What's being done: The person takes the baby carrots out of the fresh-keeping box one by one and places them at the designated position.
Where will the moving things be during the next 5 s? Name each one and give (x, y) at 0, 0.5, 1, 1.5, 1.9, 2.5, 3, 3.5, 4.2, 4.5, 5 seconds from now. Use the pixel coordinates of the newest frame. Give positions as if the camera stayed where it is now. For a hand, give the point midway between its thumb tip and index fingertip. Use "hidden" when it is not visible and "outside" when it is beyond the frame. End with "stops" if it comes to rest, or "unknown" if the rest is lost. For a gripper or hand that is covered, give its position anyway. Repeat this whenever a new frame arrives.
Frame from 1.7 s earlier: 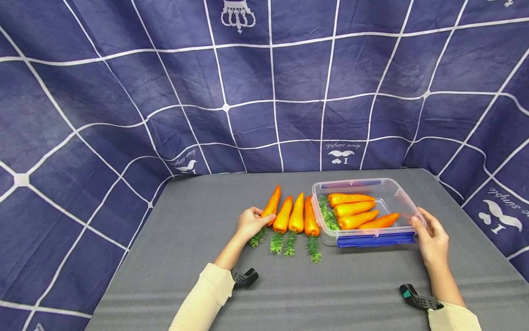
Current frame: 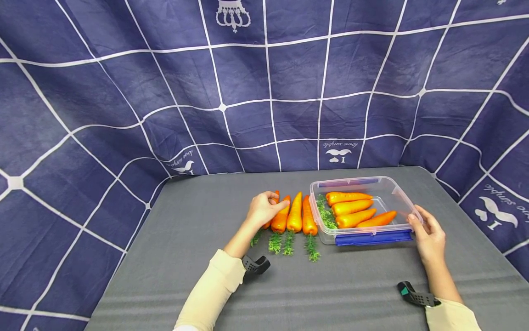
yellow-orange toy carrot: (355, 219) (355, 219) (355, 219) (355, 219) (360, 216) (359, 215) (349, 191) (308, 190) (259, 201) (256, 204) (252, 209)
left hand: (282, 201) (311, 196) (343, 197) (355, 213) (350, 224) (350, 223) (342, 200) (301, 199) (251, 209) (247, 212) (244, 217)

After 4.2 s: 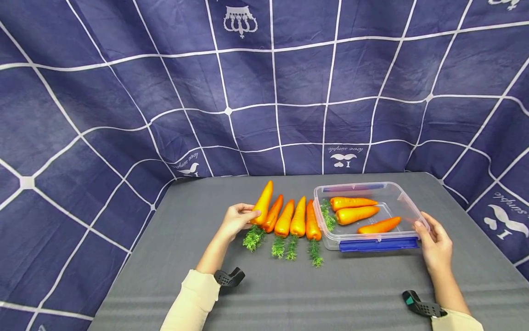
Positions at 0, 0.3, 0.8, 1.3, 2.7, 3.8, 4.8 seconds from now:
yellow-orange toy carrot: (263, 204) (260, 208) (256, 212) (254, 214) stops
left hand: (255, 212) (251, 215) (248, 219) (247, 222) (255, 211) (297, 205) (342, 209)

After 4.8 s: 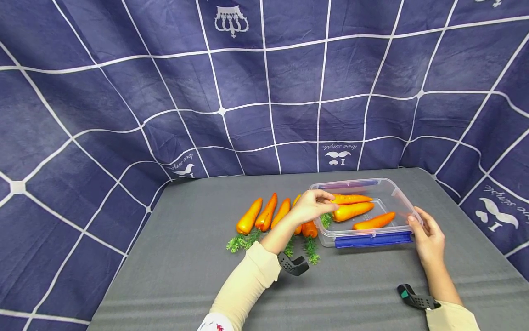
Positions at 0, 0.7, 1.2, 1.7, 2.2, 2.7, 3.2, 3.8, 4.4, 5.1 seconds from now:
orange toy carrot: (375, 222) (375, 222) (378, 222) (377, 223) (376, 223) (365, 203) (358, 199) (348, 192) (335, 189) (310, 192)
left hand: (336, 206) (361, 221) (365, 228) (365, 234) (359, 229) (356, 217) (352, 212) (342, 205) (328, 200) (302, 204)

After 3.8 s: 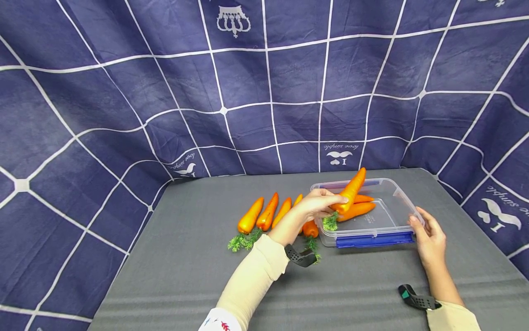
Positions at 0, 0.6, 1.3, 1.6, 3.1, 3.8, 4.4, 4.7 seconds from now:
orange toy carrot: (350, 192) (336, 189) (310, 192) (298, 193) (234, 207) (233, 214) (236, 217) (237, 217)
left hand: (344, 205) (329, 200) (303, 203) (291, 206) (226, 219) (224, 225) stops

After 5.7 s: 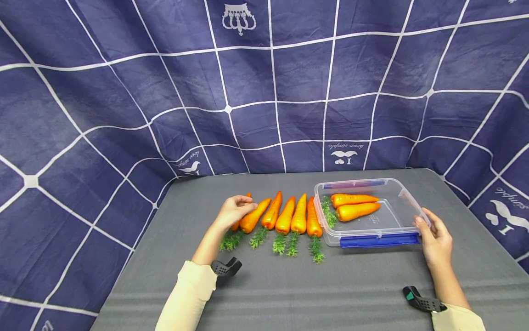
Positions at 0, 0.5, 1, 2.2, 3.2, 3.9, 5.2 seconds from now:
yellow-orange toy carrot: (357, 211) (357, 211) (357, 211) (357, 211) (362, 210) (364, 211) (349, 181)
left hand: (251, 205) (272, 197) (302, 194) (357, 200) (355, 214) (356, 216) (344, 187)

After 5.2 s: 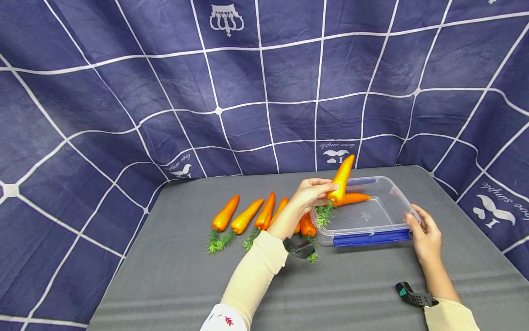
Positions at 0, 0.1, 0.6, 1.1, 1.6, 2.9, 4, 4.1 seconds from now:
yellow-orange toy carrot: (341, 180) (336, 179) (322, 183) (299, 185) (272, 190) (226, 204) (211, 216) (213, 217)
left hand: (336, 186) (333, 186) (316, 189) (294, 191) (265, 196) (215, 209) (202, 222) (204, 223)

